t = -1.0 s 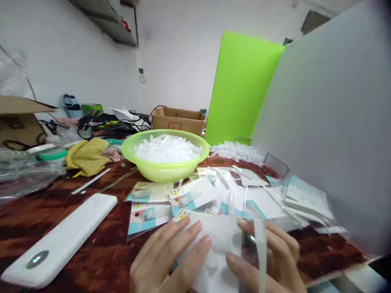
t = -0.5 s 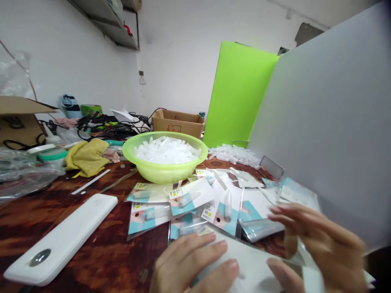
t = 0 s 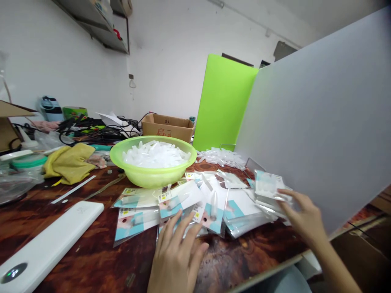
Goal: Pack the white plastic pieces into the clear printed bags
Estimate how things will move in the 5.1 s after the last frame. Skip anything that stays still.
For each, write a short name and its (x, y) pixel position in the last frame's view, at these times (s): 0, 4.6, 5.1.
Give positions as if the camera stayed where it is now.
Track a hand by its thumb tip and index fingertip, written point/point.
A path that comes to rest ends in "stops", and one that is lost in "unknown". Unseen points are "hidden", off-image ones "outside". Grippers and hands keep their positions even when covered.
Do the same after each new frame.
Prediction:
clear printed bag: (269, 187) (277, 196) (277, 196)
clear printed bag: (211, 209) (219, 270) (253, 280)
left hand: (201, 243)/(201, 226) (204, 281)/(216, 253) outside/(230, 263)
right hand: (300, 192)/(294, 187) (227, 286)/(213, 282) (281, 267)/(268, 248)

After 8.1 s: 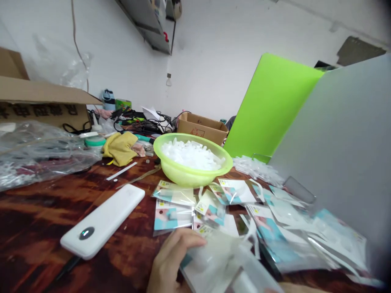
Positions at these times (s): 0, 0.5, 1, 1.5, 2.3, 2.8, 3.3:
clear printed bag: (217, 260) (233, 276) (235, 276) (247, 283) outside outside (356, 237)
left hand: (207, 265)/(204, 250) (198, 265)/(222, 259) (204, 273)/(227, 264) (220, 288)/(241, 274) outside/(248, 281) outside (251, 237)/(259, 226)

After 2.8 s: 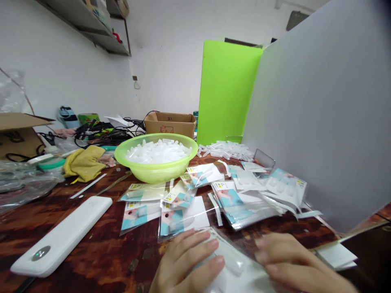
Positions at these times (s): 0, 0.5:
clear printed bag: (232, 267) (281, 183)
left hand: (207, 286)/(217, 264) (196, 208)/(206, 197)

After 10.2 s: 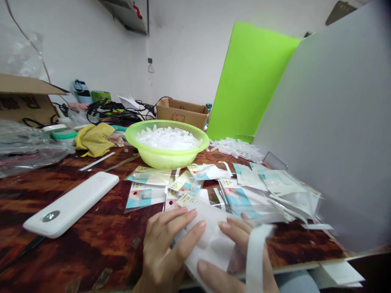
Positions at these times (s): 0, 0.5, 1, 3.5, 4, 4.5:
clear printed bag: (208, 236) (235, 251) (267, 177) (251, 177) stops
clear printed bag: hidden (188, 205) (190, 205) (189, 213) (199, 224) (206, 225)
left hand: (192, 245)/(202, 230) (207, 240)/(221, 226) (196, 224)/(197, 204) (177, 232)/(179, 210) (182, 229)/(190, 209) (189, 232)/(202, 216)

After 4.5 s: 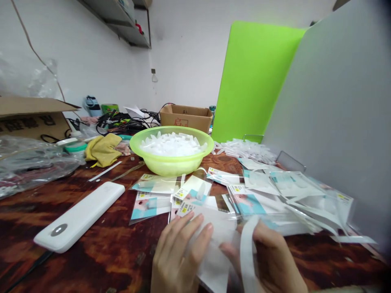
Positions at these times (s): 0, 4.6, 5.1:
clear printed bag: (211, 244) (263, 194) (263, 194)
clear printed bag: hidden (206, 242) (221, 251)
left hand: (194, 250)/(208, 230) (180, 252)/(201, 234) (191, 260)/(210, 238)
right hand: (234, 275)/(229, 230) (227, 260)/(230, 247) unknown

